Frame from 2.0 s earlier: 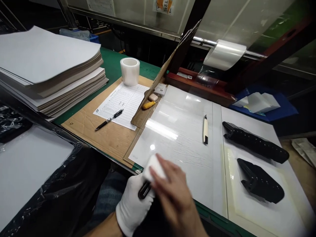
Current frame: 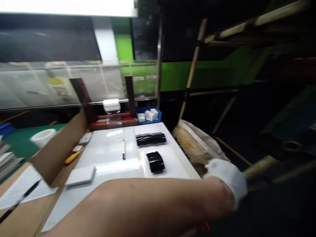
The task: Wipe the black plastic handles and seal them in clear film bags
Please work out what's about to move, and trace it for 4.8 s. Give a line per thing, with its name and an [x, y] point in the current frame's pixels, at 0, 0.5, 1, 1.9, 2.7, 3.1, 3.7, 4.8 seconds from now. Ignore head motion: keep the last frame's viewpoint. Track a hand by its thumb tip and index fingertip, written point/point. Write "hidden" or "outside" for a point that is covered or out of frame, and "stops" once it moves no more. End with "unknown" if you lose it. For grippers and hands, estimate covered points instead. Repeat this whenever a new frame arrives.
black curved plastic handle: [148, 192] [136, 193] [64, 204] [97, 179] [102, 177] stops
black curved plastic handle: hidden hidden hidden hidden hidden hidden [92, 207] [70, 219]
white sponge pad: [81, 176] [81, 176] [81, 176] [81, 176] [81, 176] [81, 176] [81, 176] [105, 204]
clear film strip: [110, 121] [110, 121] [110, 124] [95, 160] [106, 156] stops

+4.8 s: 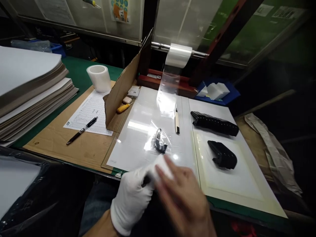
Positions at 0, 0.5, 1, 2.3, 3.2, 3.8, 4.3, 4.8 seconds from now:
black curved plastic handle: [147, 179] [146, 180] hidden hidden [142, 187] [135, 185] [141, 175] [144, 184]
white sponge pad: [161, 169] [136, 207] [144, 192] [149, 172] [154, 174] [158, 194] [161, 180] [161, 169]
left hand: [157, 175]/[161, 179] [145, 196]/[145, 180] unknown
right hand: [158, 189]/[152, 171] [150, 196]/[142, 183] [150, 192]/[143, 182] [150, 187]/[139, 175] [157, 185]/[151, 169] [158, 190]/[148, 178] [159, 181]/[156, 166] [160, 182]/[151, 167]

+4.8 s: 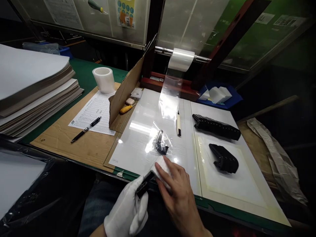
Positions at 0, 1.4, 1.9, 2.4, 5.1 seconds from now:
black curved plastic handle: [145, 184] [136, 198] [129, 192] [129, 187] [181, 196]
white sponge pad: [162, 170] [156, 184] [137, 177] [137, 164] [146, 119]
left hand: [148, 183]/[150, 185] [158, 193]/[157, 184] [144, 177]/[146, 177] [137, 179]/[140, 168] [191, 177]/[204, 195]
right hand: [161, 183]/[152, 167] [153, 205]/[149, 183] [142, 189]/[134, 176] [142, 178]/[134, 165] [200, 226]/[200, 226]

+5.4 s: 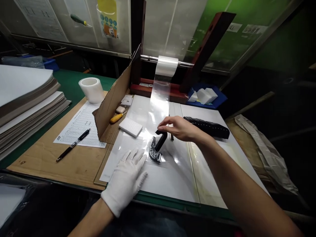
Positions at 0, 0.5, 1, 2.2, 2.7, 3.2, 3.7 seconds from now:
black curved plastic handle: [153, 152] [153, 152] [153, 152] [153, 152] [153, 152] [153, 152] [148, 172]
black curved plastic handle: [161, 141] [157, 151] [157, 151] [157, 151] [157, 151] [157, 151] [157, 157]
cream-handled craft knife: [171, 134] [171, 134] [171, 134] [158, 116] [173, 119] [161, 130] [165, 132]
clear film strip: [157, 128] [157, 133] [156, 138] [154, 146] [151, 153] [151, 158] [152, 165]
left hand: [145, 169]/[148, 154] [143, 158]/[144, 158] [138, 166]/[137, 174] [152, 126]/[154, 107] [151, 128]/[153, 111] unknown
right hand: [159, 126]/[159, 129] [166, 129]/[165, 131] [161, 178]/[162, 180] [159, 117]/[154, 116] [176, 121]/[172, 121] [168, 130]/[168, 131] [171, 178]/[163, 182]

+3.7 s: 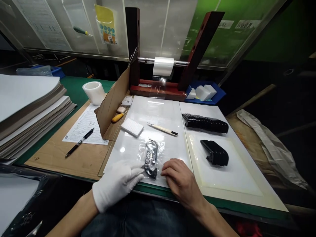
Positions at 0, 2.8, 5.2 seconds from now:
white sponge pad: [132, 127] [132, 127] [144, 159]
left hand: [144, 170]/[148, 171] [208, 164]/[196, 155] [130, 183]/[129, 174]
right hand: [168, 169]/[160, 172] [209, 156]/[225, 150] [138, 176]/[136, 168]

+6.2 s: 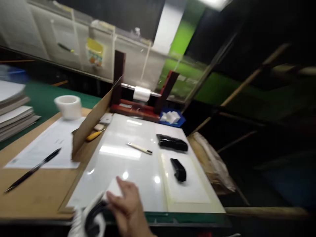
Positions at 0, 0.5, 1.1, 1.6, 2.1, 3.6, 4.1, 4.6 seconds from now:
black curved plastic handle: [100, 212] [98, 212] [101, 219] [103, 229] [99, 224] [104, 220] [91, 233] outside
white sponge pad: [114, 190] [117, 191] [125, 215] [107, 218] [113, 197] [130, 212] [91, 227] [87, 216]
right hand: [112, 206]/[105, 197] [115, 209]/[108, 193] [122, 205]/[118, 195] [113, 212]/[107, 205] [117, 208]/[110, 192] [129, 194]/[120, 188] outside/[86, 233] outside

